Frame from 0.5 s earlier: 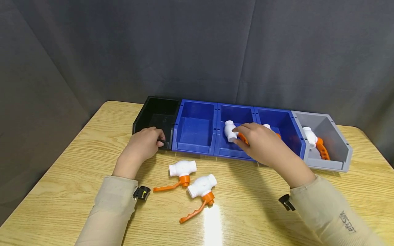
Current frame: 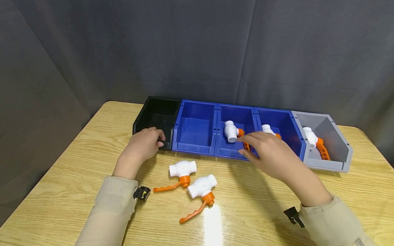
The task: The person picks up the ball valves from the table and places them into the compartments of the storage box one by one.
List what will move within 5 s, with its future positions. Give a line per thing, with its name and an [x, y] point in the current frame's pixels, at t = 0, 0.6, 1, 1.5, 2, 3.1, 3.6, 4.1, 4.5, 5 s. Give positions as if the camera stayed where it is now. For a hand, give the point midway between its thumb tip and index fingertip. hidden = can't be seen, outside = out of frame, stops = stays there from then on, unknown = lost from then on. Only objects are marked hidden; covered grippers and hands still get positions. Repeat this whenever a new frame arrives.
left hand: [166, 141] [165, 141] [166, 141] [165, 141] [166, 142] [167, 141] [173, 136] [202, 157] [211, 173] [213, 181]
right hand: [237, 145] [254, 142] [266, 139] [279, 137] [295, 137] [309, 157] [308, 161] stops

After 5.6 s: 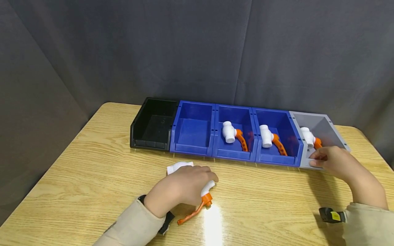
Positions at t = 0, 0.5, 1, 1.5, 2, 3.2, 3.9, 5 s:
white ball valve with orange handle: [204, 192] [204, 192] [207, 189] [208, 178] [210, 169] [199, 144] [192, 123] [196, 119]
left hand: [206, 188] [205, 188] [207, 185] [209, 173] [212, 163] [200, 137] [194, 119] [196, 116]

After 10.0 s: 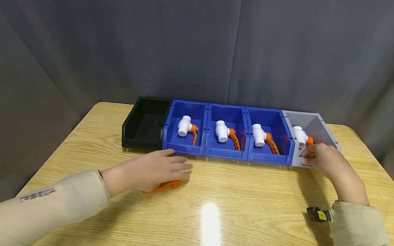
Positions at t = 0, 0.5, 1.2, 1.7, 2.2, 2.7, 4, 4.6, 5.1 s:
white ball valve with orange handle: [174, 178] [174, 178] [174, 178] [170, 182] [160, 175] [156, 167] [143, 133] [143, 121] [146, 113]
left hand: [180, 174] [179, 172] [182, 170] [173, 175] [164, 169] [159, 162] [146, 130] [146, 118] [149, 112]

